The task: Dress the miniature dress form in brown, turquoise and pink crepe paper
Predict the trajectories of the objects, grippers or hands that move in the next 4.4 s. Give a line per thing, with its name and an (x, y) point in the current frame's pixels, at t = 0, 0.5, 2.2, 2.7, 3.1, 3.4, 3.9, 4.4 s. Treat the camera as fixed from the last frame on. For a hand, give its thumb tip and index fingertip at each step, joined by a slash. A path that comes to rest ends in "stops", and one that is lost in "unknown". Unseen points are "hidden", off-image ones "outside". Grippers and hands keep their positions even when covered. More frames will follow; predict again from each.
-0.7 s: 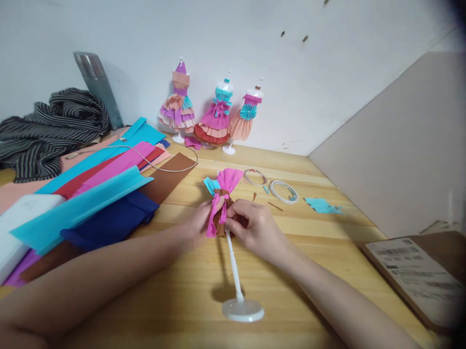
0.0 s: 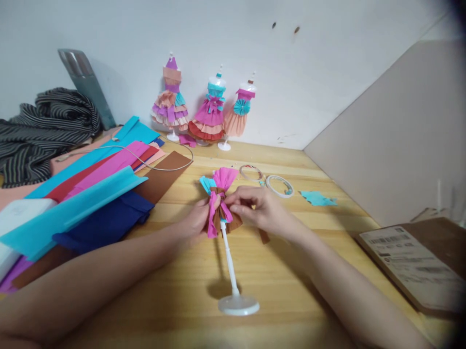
miniature white dress form with brown, turquoise and pink crepe paper dress: (219, 204) (220, 204) (219, 205) (222, 203) (223, 202) (224, 198) (228, 194) (224, 192)
left hand: (226, 193)/(228, 198) (229, 195)/(229, 200) (225, 191)/(229, 199) (224, 191)/(231, 196) (225, 190)/(229, 194) (227, 186)/(230, 193) (227, 187)/(216, 194) (225, 174)/(217, 191)
right hand: (231, 206)/(227, 210) (227, 216)/(218, 223) (237, 212)/(235, 220) (228, 195)/(236, 207) (220, 198)/(222, 204) (225, 194)/(224, 197) (230, 192)/(227, 177) (229, 191)/(225, 181)

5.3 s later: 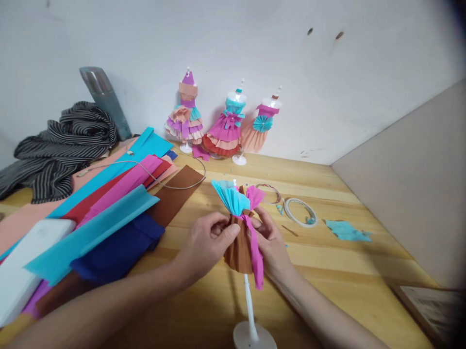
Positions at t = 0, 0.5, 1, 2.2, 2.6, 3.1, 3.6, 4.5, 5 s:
miniature white dress form with brown, turquoise and pink crepe paper dress: (241, 224) (243, 223) (261, 214) (256, 230) (255, 224) (252, 236) (239, 231) (236, 232) (246, 234)
small dark blue thread snips: (260, 246) (260, 246) (260, 246) (260, 246) (260, 246) (260, 246) (260, 246) (260, 246) (286, 235)
left hand: (237, 227)/(233, 234) (237, 222)/(238, 235) (245, 228)/(259, 224) (238, 227)/(252, 231) (250, 235)/(254, 227) (259, 251)/(266, 253) (270, 241)/(256, 238) (254, 249)/(245, 255) (246, 255)/(234, 253)
right hand: (246, 228)/(250, 207) (248, 228)/(253, 207) (254, 222)/(264, 199) (246, 237)/(254, 230) (249, 235)/(248, 218) (253, 249)/(249, 225) (242, 249)/(238, 226) (264, 267)/(269, 212) (248, 238)/(239, 236)

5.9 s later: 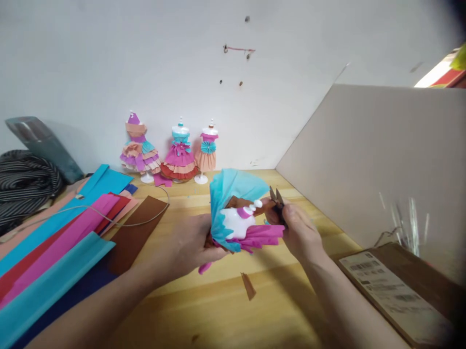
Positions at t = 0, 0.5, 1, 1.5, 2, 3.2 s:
miniature white dress form with brown, turquoise and pink crepe paper dress: (227, 231) (230, 229) (219, 227) (209, 224) (210, 225) (214, 248)
small dark blue thread snips: (277, 206) (278, 214) (269, 207) (260, 206) (275, 225) (284, 228)
left hand: (223, 251)/(218, 253) (227, 244)/(223, 239) unknown
right hand: (285, 204)/(264, 211) (285, 218)/(264, 222) (275, 211)/(257, 217) (268, 211)/(249, 215) (250, 228)/(250, 212) (258, 217)/(250, 224)

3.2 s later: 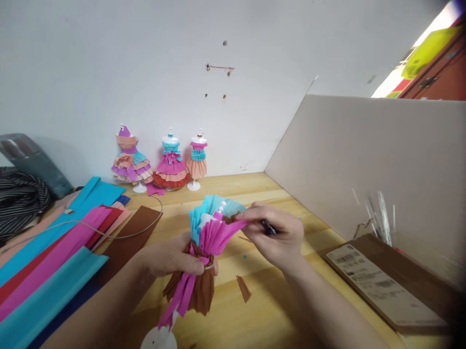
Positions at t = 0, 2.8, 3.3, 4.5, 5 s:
miniature white dress form with brown, turquoise and pink crepe paper dress: (205, 252) (200, 231) (210, 234) (191, 238) (192, 239)
small dark blue thread snips: (269, 228) (264, 205) (253, 216) (213, 231) (220, 250)
left hand: (205, 277)/(213, 268) (200, 235)/(204, 215) (194, 236)/(197, 230) (196, 224)/(196, 234) (197, 224)/(195, 235)
right hand: (243, 220)/(236, 226) (268, 201)/(251, 216) (229, 221)/(233, 227) (203, 237)/(206, 244) (216, 253)/(217, 252)

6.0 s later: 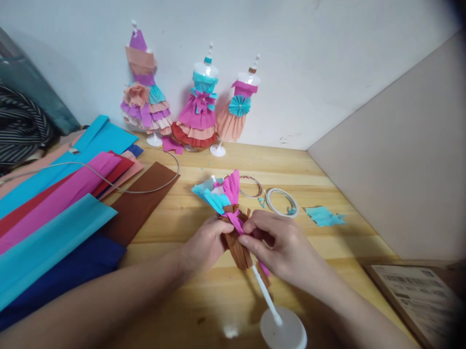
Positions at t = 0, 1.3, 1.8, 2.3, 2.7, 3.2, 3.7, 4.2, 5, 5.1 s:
miniature white dress form with brown, turquoise and pink crepe paper dress: (232, 219) (238, 228) (241, 230) (240, 228) (240, 227) (243, 230) stops
left hand: (238, 227)/(244, 224) (244, 242)/(244, 241) (247, 244)/(244, 243) (246, 241)/(254, 241) (245, 239)/(251, 239) (248, 245)/(241, 243) (251, 245)/(250, 245) (252, 245)/(256, 244) stops
right hand: (240, 231)/(249, 243) (247, 223)/(244, 231) (250, 223)/(254, 235) (257, 221)/(260, 233) (253, 230)/(263, 246) (249, 225)/(254, 234) (257, 225)/(259, 236) (261, 228)/(263, 241) (263, 223)/(260, 231) (264, 224)/(260, 233)

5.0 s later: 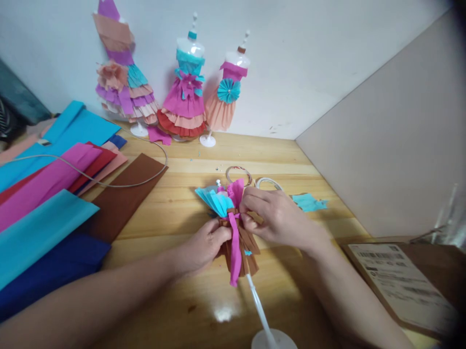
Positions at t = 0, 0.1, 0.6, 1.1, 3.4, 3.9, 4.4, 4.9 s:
right hand: (251, 212)/(248, 221) (252, 213)/(248, 222) (253, 211)/(252, 219) (244, 215)/(243, 221) (236, 225)/(221, 228) (226, 220)/(231, 230) (226, 216)/(232, 228) (234, 212)/(234, 218)

